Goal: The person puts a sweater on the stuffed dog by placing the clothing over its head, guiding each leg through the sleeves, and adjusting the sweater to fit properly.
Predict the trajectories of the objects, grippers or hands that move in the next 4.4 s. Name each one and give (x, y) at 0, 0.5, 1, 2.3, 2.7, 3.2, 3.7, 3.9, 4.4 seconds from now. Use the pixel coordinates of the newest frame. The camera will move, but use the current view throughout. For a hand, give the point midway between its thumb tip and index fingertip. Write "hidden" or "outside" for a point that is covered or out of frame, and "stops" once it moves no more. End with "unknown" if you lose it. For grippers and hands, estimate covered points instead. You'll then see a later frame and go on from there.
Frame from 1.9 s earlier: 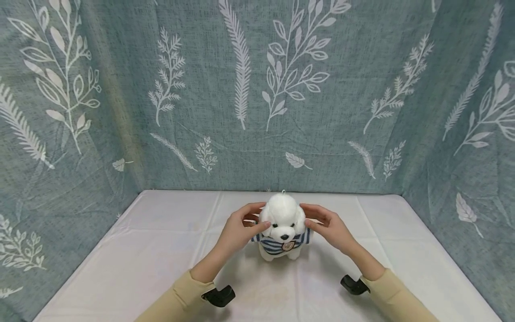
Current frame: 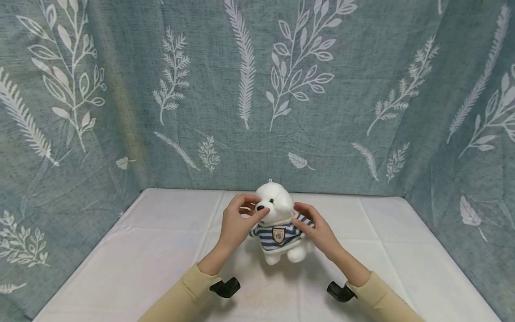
white stuffed dog: (278, 224) (276, 225) (275, 225) (284, 244) (284, 244) (287, 246) (286, 246) (285, 245) (275, 241)
blue and white striped toy sweater: (279, 234) (276, 233) (275, 231) (274, 225) (275, 225) (280, 221) (284, 220) (286, 219) (285, 225)
left hand: (255, 203) (252, 205) (247, 205) (251, 214) (253, 211) (270, 229) (265, 229) (260, 225) (250, 213)
right hand: (282, 210) (281, 220) (280, 217) (283, 223) (284, 223) (285, 224) (286, 230) (285, 232) (273, 241)

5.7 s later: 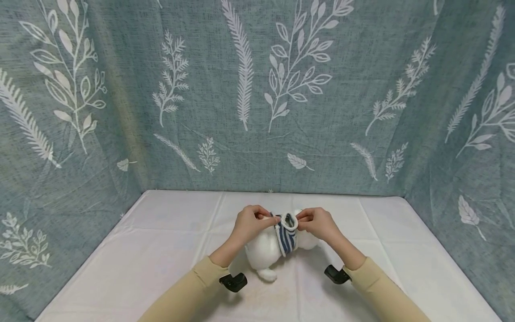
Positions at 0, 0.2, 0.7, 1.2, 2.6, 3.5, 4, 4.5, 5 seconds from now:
blue and white striped toy sweater: (286, 235) (285, 235) (285, 234) (280, 230) (278, 230) (278, 234) stops
left hand: (265, 216) (265, 217) (264, 215) (248, 213) (250, 209) (252, 212) (251, 213) (238, 222) (258, 216)
right hand: (285, 220) (283, 220) (282, 220) (285, 219) (269, 215) (267, 222) stops

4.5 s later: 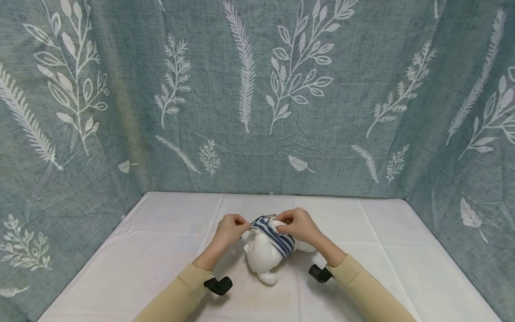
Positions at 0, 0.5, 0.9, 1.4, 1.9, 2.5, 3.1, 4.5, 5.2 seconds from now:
blue and white striped toy sweater: (276, 235) (279, 238) (278, 238) (277, 237) (276, 238) (277, 240) (279, 243) (283, 246) (282, 247)
left hand: (239, 223) (259, 217) (254, 220) (249, 221) (246, 227) (247, 229) (250, 225) stops
right hand: (266, 224) (266, 224) (265, 224) (264, 222) (265, 220) (262, 224) (263, 226) (267, 220) (279, 237)

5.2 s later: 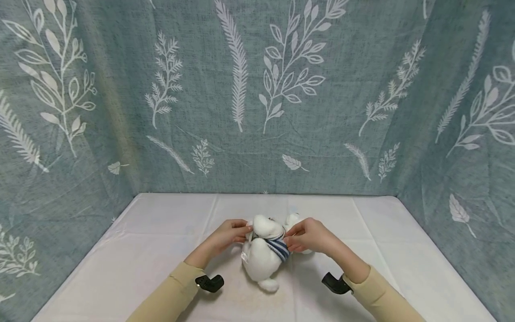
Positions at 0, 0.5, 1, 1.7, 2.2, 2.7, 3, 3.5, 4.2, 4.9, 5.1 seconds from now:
white stuffed dog: (271, 250) (271, 248) (274, 236) (276, 237) stops
blue and white striped toy sweater: (277, 246) (277, 245) (272, 224) (270, 223) (266, 224) (274, 222) (273, 222) (273, 223) (276, 224) stops
left hand: (243, 225) (244, 225) (250, 223) (240, 220) (246, 226) (251, 224) (251, 221) stops
right hand: (274, 236) (272, 231) (278, 219) (280, 220) (278, 220) (286, 202) (285, 203) (278, 214) (284, 216) (291, 216) (289, 212)

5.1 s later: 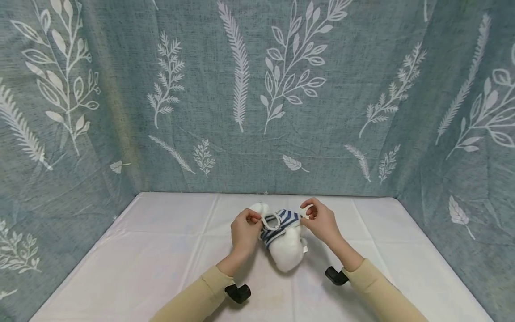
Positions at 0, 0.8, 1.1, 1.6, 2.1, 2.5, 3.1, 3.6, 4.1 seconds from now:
left hand: (251, 217) (266, 222) (266, 223) (266, 225) (268, 226) (269, 227) (269, 227) (265, 228) (264, 227)
right hand: (289, 213) (276, 221) (277, 224) (275, 225) (274, 227) (274, 227) (277, 229) (285, 233) (284, 233)

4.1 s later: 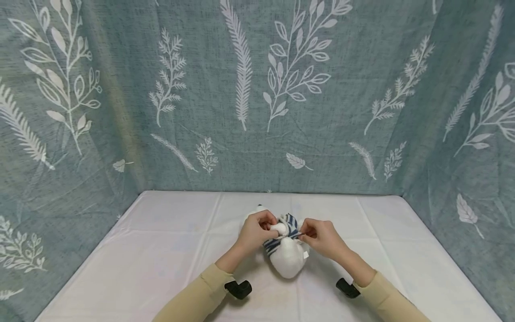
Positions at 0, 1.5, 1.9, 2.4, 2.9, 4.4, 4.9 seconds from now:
white stuffed dog: (279, 241) (281, 242) (281, 243) (282, 240) (283, 240) (284, 211) (282, 216)
blue and white striped toy sweater: (286, 232) (279, 241) (278, 242) (277, 238) (277, 239) (289, 226) (286, 237)
left hand: (267, 226) (268, 225) (272, 223) (260, 221) (262, 225) (266, 213) (261, 222)
right hand: (288, 233) (290, 235) (289, 231) (293, 213) (288, 222) (292, 217) (291, 224)

